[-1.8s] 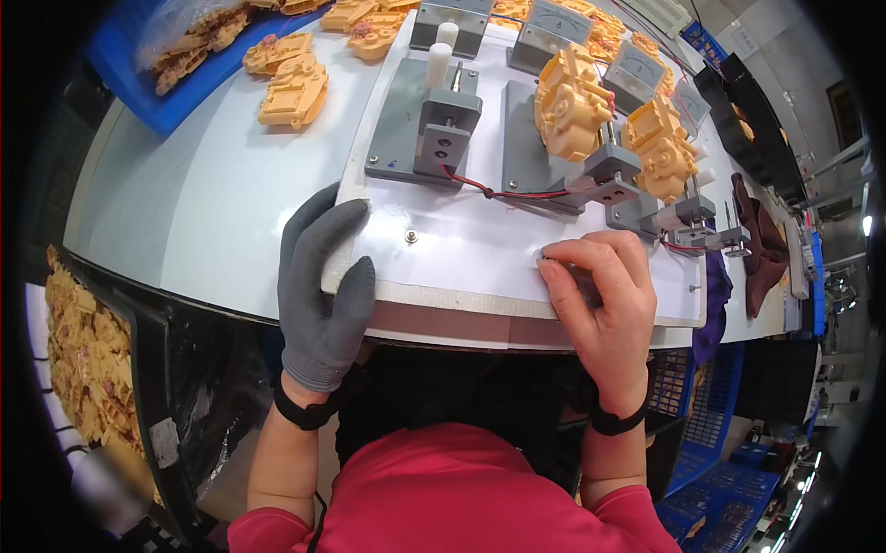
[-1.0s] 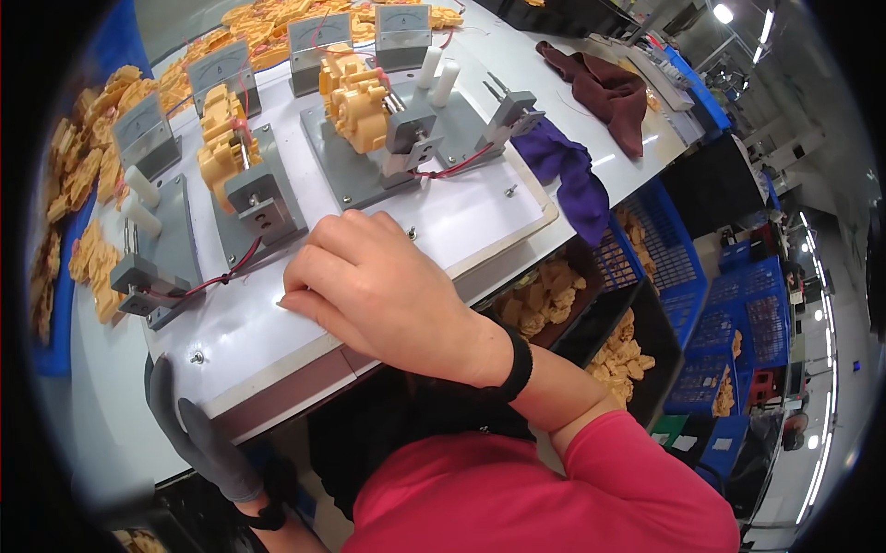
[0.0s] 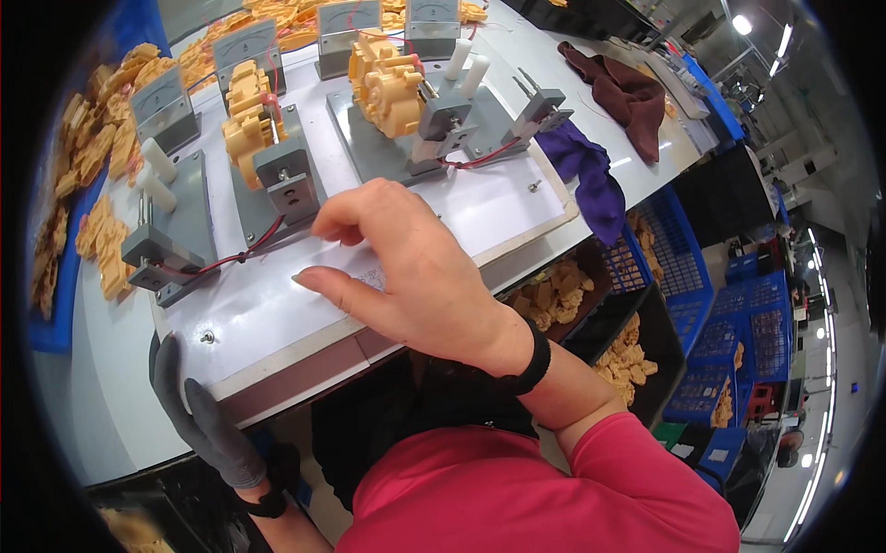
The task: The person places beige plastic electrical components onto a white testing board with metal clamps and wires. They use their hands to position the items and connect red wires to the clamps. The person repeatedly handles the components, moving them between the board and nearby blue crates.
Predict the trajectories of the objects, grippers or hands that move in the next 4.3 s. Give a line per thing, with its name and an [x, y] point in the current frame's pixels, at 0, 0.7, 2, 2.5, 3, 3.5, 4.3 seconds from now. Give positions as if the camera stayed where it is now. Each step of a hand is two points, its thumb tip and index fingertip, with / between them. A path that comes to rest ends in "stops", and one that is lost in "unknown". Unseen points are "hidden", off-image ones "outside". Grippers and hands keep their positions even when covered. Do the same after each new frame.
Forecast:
left hand: [188, 384]/[166, 339] [189, 384]/[167, 339] [189, 383]/[168, 337] [189, 383]/[168, 337] [191, 382]/[169, 337] [193, 380]/[173, 336] [208, 377]/[183, 335]
right hand: [315, 280]/[327, 232] [319, 272]/[320, 162] [322, 278]/[319, 163] [324, 281]/[320, 163] [325, 282]/[320, 165] [295, 273]/[286, 148] [302, 252]/[309, 157]

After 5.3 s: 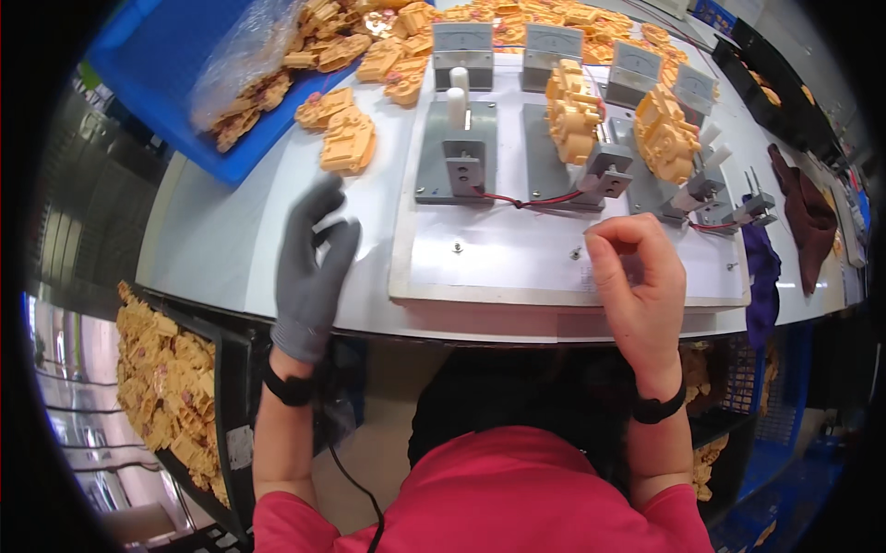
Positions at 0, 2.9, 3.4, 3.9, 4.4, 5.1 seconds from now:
right hand: [588, 244]/[594, 237] [558, 235]/[592, 195] [559, 240]/[589, 194] [568, 242]/[603, 192] [596, 258]/[635, 177] [623, 268]/[619, 255]

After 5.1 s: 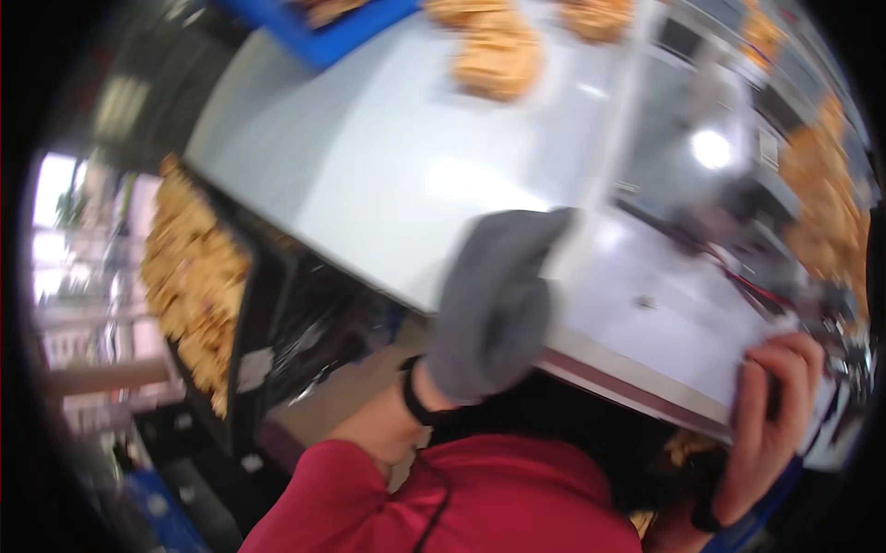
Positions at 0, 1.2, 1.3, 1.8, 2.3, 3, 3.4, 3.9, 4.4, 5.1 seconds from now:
beige plastic gearbox component: [822, 207] [822, 207] [822, 207] [822, 207] [822, 207] [822, 207] [822, 207] [801, 176] hidden [660, 538]
left hand: [528, 291]/[545, 222] [553, 288]/[564, 218] [552, 289]/[562, 219] [503, 286]/[519, 221] [484, 287]/[504, 219] [698, 182]/[693, 25] [755, 147]/[830, 121] [757, 180]/[787, 168] unknown
right hand: [751, 372]/[757, 358] [759, 364]/[762, 357] [760, 364]/[762, 356] [720, 366]/[740, 355] [720, 362]/[740, 353] [765, 337]/[828, 284] [765, 339]/[829, 277] [762, 361]/[801, 311] unknown

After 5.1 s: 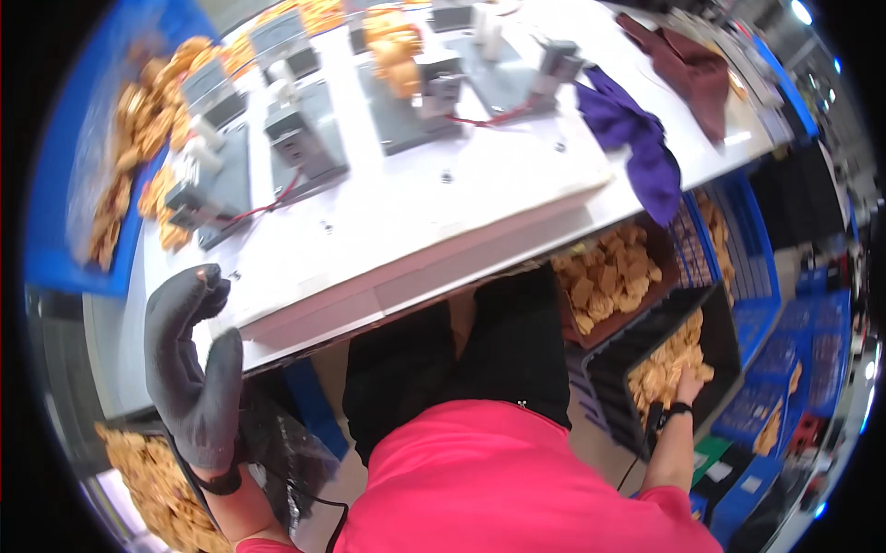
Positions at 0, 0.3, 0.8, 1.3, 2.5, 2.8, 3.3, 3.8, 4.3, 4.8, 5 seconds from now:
left hand: [221, 347]/[196, 279] [188, 328]/[168, 295] [201, 342]/[210, 306] [205, 350]/[204, 302] [198, 330]/[201, 304] [191, 334]/[204, 297] [203, 320]/[200, 296] [189, 336]/[180, 306] unknown
right hand: [684, 355]/[690, 356] [705, 268]/[705, 259] [473, 189]/[470, 174] [459, 196]/[459, 181] [459, 183]/[468, 158] [479, 159]/[481, 144] [451, 185]/[457, 170] [429, 187]/[443, 180] [433, 175]/[454, 180] [422, 189]/[441, 180] [424, 188]/[442, 179]

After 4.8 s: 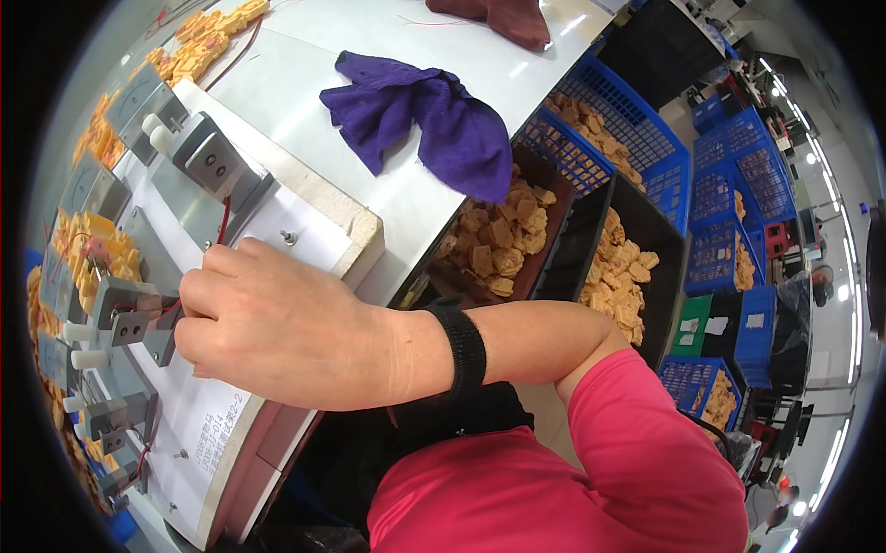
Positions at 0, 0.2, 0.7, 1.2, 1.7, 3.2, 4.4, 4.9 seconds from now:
right hand: [216, 369]/[223, 350] [217, 367]/[224, 347] [223, 354]/[221, 342] [228, 360]/[228, 342] [227, 359]/[224, 343] [209, 350]/[224, 342] [237, 358]/[237, 343] [224, 347]/[228, 341]

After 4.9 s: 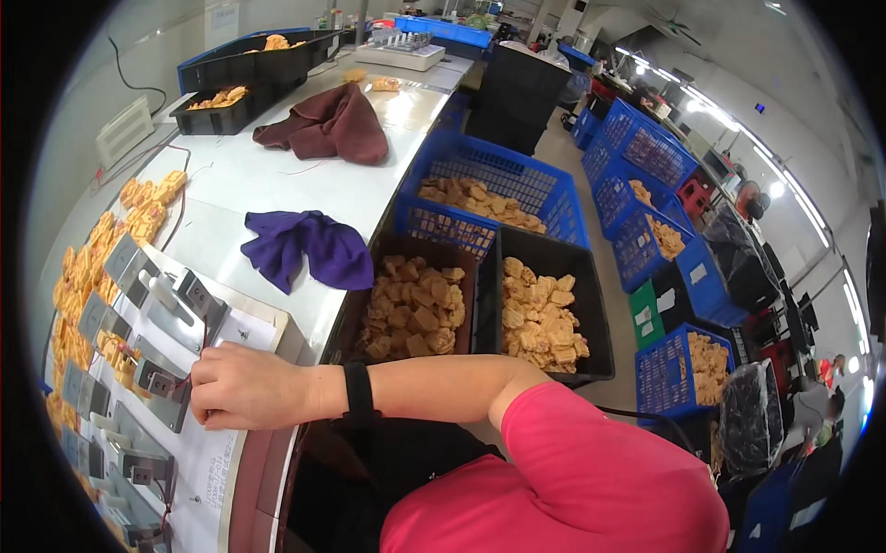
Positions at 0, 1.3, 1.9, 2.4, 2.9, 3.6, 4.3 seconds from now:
right hand: [215, 425]/[217, 420] [214, 427]/[215, 422] [213, 423]/[217, 416] [214, 406]/[210, 398] [222, 322]/[232, 318] [220, 315]/[220, 298] [220, 321]/[214, 306]

